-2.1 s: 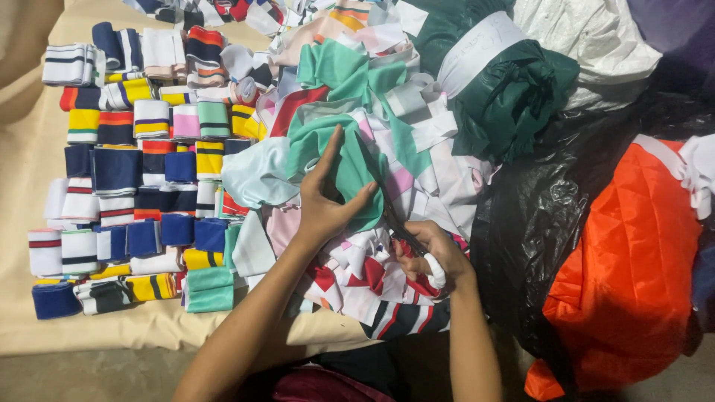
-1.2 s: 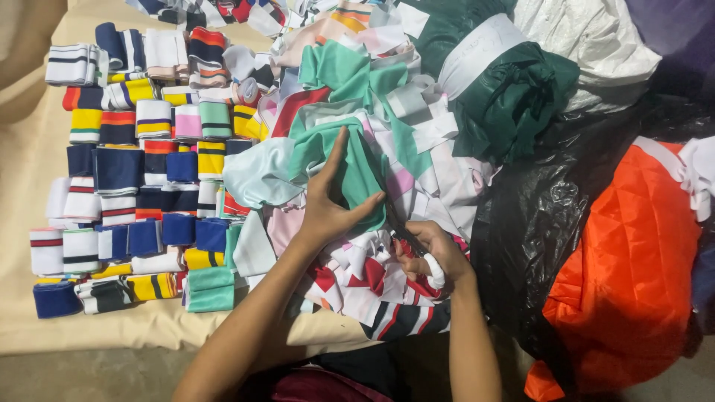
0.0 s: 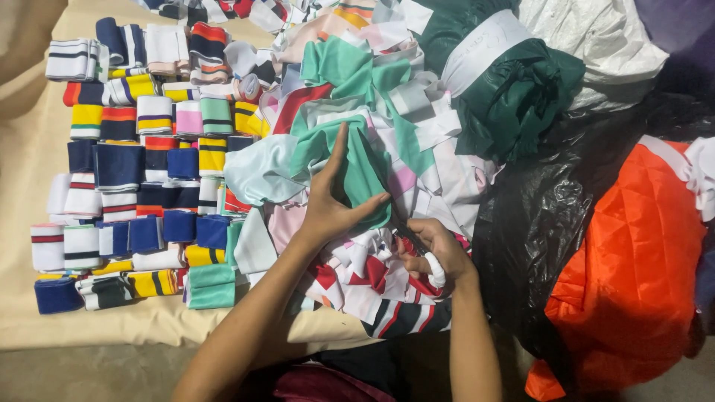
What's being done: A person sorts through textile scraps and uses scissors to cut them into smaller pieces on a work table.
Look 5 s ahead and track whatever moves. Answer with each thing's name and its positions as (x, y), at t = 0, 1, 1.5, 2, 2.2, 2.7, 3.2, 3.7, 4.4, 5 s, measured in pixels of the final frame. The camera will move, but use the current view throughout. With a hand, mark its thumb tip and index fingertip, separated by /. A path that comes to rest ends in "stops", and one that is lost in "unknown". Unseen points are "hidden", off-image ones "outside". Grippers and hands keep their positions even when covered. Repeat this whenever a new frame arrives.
left hand: (385, 195)/(337, 117) (373, 181)/(339, 121) (369, 181)/(336, 118) (371, 183)/(337, 118) (372, 181)/(338, 119) (371, 175)/(338, 121) (372, 181)/(342, 122) (372, 184)/(336, 117) stops

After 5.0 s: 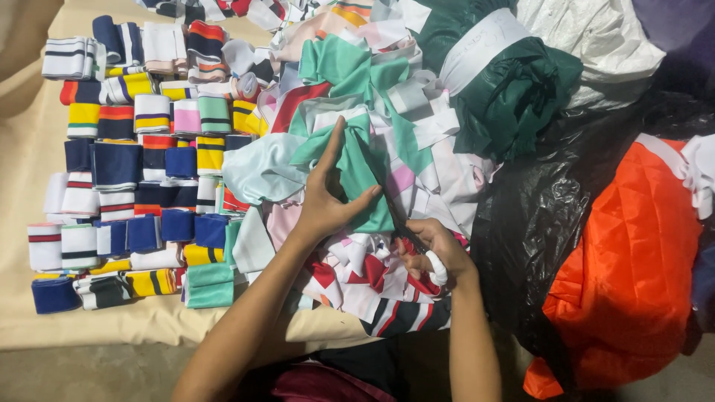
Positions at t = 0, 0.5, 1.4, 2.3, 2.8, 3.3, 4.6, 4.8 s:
large black scissors with wrapped handles: (398, 221) (395, 221) (396, 220) (395, 221) (396, 217) (421, 214) (416, 134) (416, 134)
mint green fabric scrap: (355, 170) (348, 167) (352, 169) (356, 172) (349, 169) (332, 153) (369, 206) (369, 201)
left hand: (374, 185)/(332, 115) (363, 171)/(328, 117) (373, 181)/(335, 112) (382, 191)/(338, 113) (361, 170)/(330, 116) (315, 154)/(291, 101) (350, 179)/(361, 163) (355, 181)/(363, 165)
right hand: (402, 267)/(400, 252) (412, 271)/(403, 255) (408, 269)/(398, 254) (409, 272)/(399, 258) (409, 263)/(397, 253) (416, 250)/(414, 246) (394, 189)/(404, 179) (388, 187)/(413, 154)

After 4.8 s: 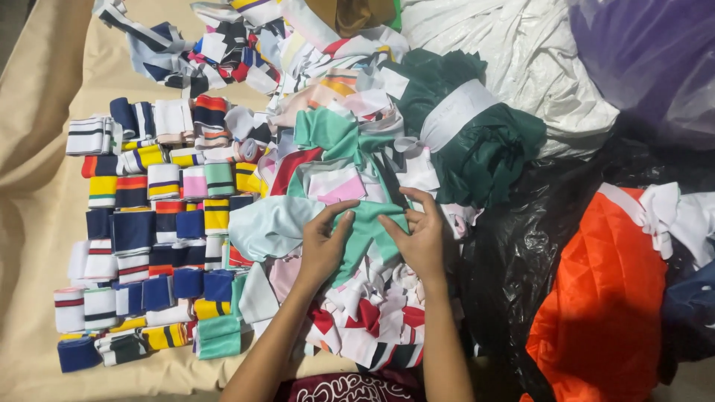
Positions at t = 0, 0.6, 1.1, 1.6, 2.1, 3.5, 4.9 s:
large black scissors with wrapped handles: (391, 185) (391, 185) (391, 185) (391, 185) (414, 217) (394, 231) (390, 227)
mint green fabric scrap: (364, 231) (364, 224) (365, 224) (365, 211) (362, 196) (359, 175) (355, 187)
left hand: (351, 214)/(357, 200) (344, 206)/(347, 188) (367, 232)/(365, 211) (360, 216)/(356, 189) (358, 191)/(348, 157) (360, 197)/(337, 124) (364, 200)/(338, 158)
right hand: (381, 218)/(401, 187) (389, 206)/(399, 193) (378, 199)/(391, 186) (408, 243)/(421, 240) (405, 253)/(420, 235) (402, 293)/(381, 264) (389, 292)/(377, 273)

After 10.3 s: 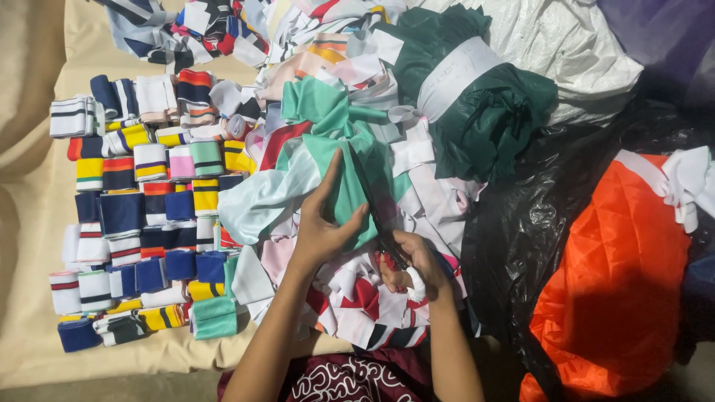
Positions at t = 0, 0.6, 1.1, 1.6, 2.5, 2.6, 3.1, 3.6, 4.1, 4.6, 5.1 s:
mint green fabric scrap: (350, 188) (350, 187) (339, 178) (338, 178) (344, 180) (344, 180) (344, 182) (349, 183) (349, 184) (342, 187) (343, 185)
left hand: (366, 207)/(335, 149) (366, 213)/(342, 154) (350, 182)/(341, 155) (358, 182)/(336, 151) (357, 189)/(331, 156) (358, 189)/(330, 157) (359, 192)/(332, 159) (363, 196)/(337, 160) (360, 197)/(340, 163) (347, 180)/(322, 142) (359, 188)/(328, 146)
right hand: (373, 283)/(376, 263) (375, 283)/(378, 264) (375, 281)/(377, 261) (374, 283)/(373, 261) (388, 288)/(377, 267) (390, 289)/(378, 266) (387, 285)/(377, 265) (387, 288)/(373, 262) (382, 283)/(377, 265) (386, 291)/(380, 270) (389, 292)/(379, 269)

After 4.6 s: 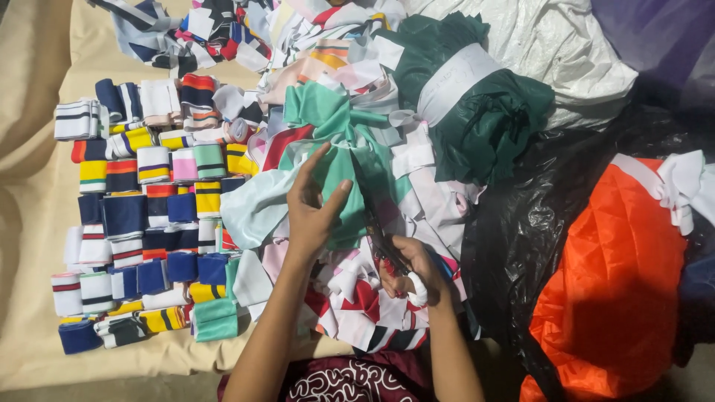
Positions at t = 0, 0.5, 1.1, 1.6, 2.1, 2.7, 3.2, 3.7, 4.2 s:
left hand: (348, 183)/(323, 145) (359, 191)/(330, 149) (360, 196)/(326, 148) (363, 204)/(329, 148) (362, 210)/(328, 146) (360, 211)/(321, 142) (343, 188)/(316, 146) (352, 194)/(324, 145) (334, 178)/(323, 152)

